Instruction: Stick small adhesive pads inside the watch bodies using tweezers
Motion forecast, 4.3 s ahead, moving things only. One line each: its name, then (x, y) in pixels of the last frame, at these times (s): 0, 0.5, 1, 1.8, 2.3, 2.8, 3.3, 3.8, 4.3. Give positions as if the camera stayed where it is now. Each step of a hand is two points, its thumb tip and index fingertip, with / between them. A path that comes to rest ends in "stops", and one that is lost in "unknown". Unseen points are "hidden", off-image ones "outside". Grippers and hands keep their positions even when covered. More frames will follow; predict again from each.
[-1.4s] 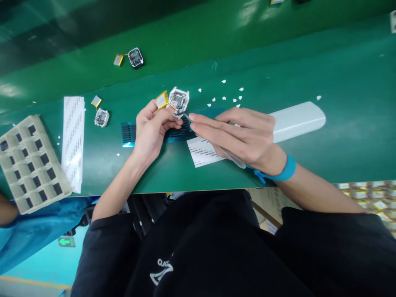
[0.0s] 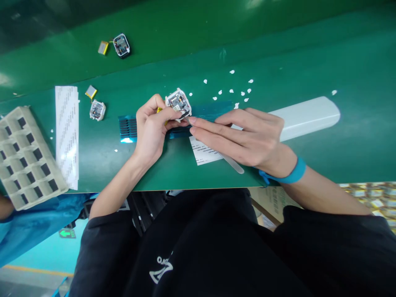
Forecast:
metal tweezers: (217, 148) (223, 134) (239, 129) (231, 128) (243, 124) (262, 113) (232, 118) (221, 131) (224, 132)
white watch body with battery: (179, 104) (179, 95) (182, 88) (141, 35) stops
black watch body with battery: (121, 45) (121, 45) (121, 45) (121, 45) (121, 45) (108, 42) (225, 99) (205, 116) (204, 118)
left hand: (184, 106)/(161, 118) (183, 101)/(163, 109) (181, 102)/(167, 103) (132, 57)/(132, 47) (97, 54)/(99, 52) (107, 41)/(91, 37) (206, 98)/(199, 84) (213, 115)/(215, 104) (213, 115)/(213, 108)
right hand: (200, 132)/(183, 132) (209, 123)/(189, 116) (220, 116)/(203, 107) (220, 113)/(201, 110) (231, 117)/(211, 113) (239, 109)/(224, 105) (227, 108)/(216, 92) (218, 114)/(205, 114) (215, 116)/(200, 112)

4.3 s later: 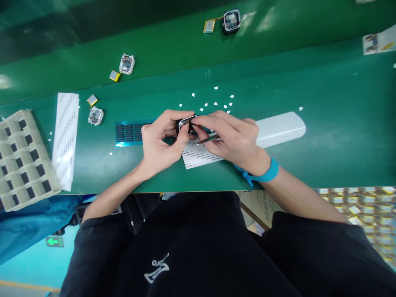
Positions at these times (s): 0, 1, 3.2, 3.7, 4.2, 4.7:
metal tweezers: (208, 139) (211, 123) hidden (258, 145) (269, 145) (249, 124)
black watch body with battery: (187, 126) (185, 133) (212, 164) (204, 156) (208, 158) (201, 142)
left hand: (194, 124)/(195, 119) (192, 134)/(196, 129) (213, 170)/(216, 163) (207, 158)/(208, 154) (209, 161)/(211, 157) (209, 154)/(214, 131)

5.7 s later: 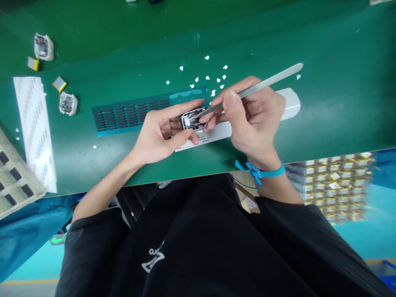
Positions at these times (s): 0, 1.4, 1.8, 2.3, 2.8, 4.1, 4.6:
metal tweezers: (247, 92) (200, 114) (234, 72) (197, 118) (195, 124) (199, 122) (194, 123)
black watch body with battery: hidden (178, 115) (175, 116) (147, 78) (147, 85) (142, 80) (128, 74)
left hand: (204, 138)/(210, 109) (171, 118)/(177, 118) (170, 110)/(176, 111) (153, 77)/(147, 89) (155, 80)/(152, 86) (152, 77)/(146, 88) (148, 83)/(133, 76)
right hand: (222, 94)/(214, 108) (189, 110)/(180, 112) (212, 64)/(182, 51) (190, 117)/(165, 110) (176, 119)/(164, 113) (185, 113)/(166, 107) (182, 113)/(156, 102)

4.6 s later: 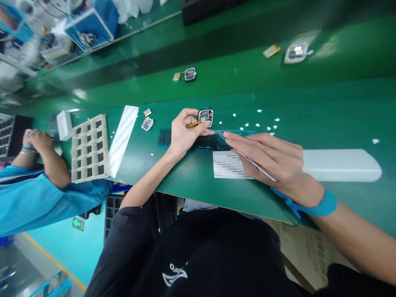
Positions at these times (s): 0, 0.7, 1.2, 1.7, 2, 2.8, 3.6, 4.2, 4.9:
metal tweezers: (247, 158) (239, 155) (249, 144) (245, 143) (243, 147) (251, 136) (238, 152) (249, 137) (258, 131)
black watch body with battery: (205, 117) (156, 97) stops
black watch body with battery: (190, 74) (182, 76) (235, 138) (226, 140) (225, 144) (226, 143) (223, 145) (227, 149) (234, 149)
left hand: (208, 120)/(198, 114) (188, 73)/(183, 67) (243, 139)/(230, 134) (235, 139)/(226, 134) (229, 143)/(232, 137) (240, 141)/(231, 139) (230, 147)/(224, 144) (237, 149)/(229, 149) (245, 149)/(232, 141)
right hand: (235, 148)/(225, 138) (233, 147)/(217, 144) (231, 139)/(227, 128) (235, 141)/(230, 139) (231, 143)/(228, 143) (245, 134)/(235, 131) (244, 146)/(227, 139) (228, 145)/(234, 151) (234, 140)/(232, 147)

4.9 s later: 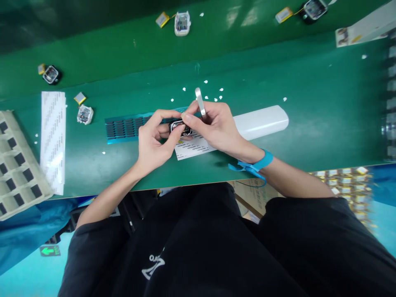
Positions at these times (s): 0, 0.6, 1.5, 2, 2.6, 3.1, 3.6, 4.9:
metal tweezers: (200, 105) (233, 93) (237, 110) (248, 99) (229, 100) (224, 101) (247, 94) (199, 133)
black watch body with battery: (181, 129) (179, 129) (198, 144) (190, 140) (189, 129) (188, 130) (172, 115) (179, 137)
left hand: (193, 127)/(181, 120) (188, 126)/(184, 122) (191, 146)/(201, 144) (192, 141)/(198, 139) (197, 144)/(202, 118) (195, 143)/(199, 120) (173, 118)/(178, 107) (176, 135)/(180, 133)
right hand: (179, 119)/(183, 126) (237, 61)/(203, 113) (221, 107)/(215, 123) (236, 93)/(223, 109) (212, 94)/(208, 111) (207, 99)/(205, 114) (226, 90)/(210, 105) (196, 126)/(182, 132)

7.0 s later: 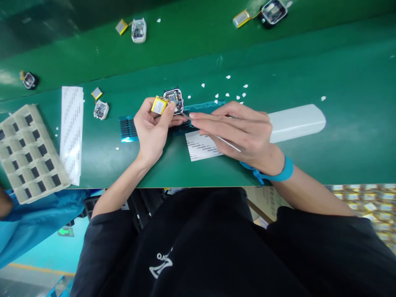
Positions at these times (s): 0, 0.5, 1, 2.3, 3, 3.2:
metal tweezers: (213, 134) (213, 135) (208, 137) (217, 125) (216, 127) (214, 129)
black watch body with battery: (174, 101) (106, 39) (89, 53) stops
white watch body with battery: (139, 31) (139, 31) hidden (192, 120) (194, 124) (194, 123)
left hand: (175, 100)/(166, 105) (131, 59)/(112, 55) unknown
right hand: (201, 130)/(189, 123) (201, 128)/(191, 125) (199, 133)/(188, 129) (207, 115)/(202, 116) (225, 108)/(200, 102) (215, 115)/(196, 113)

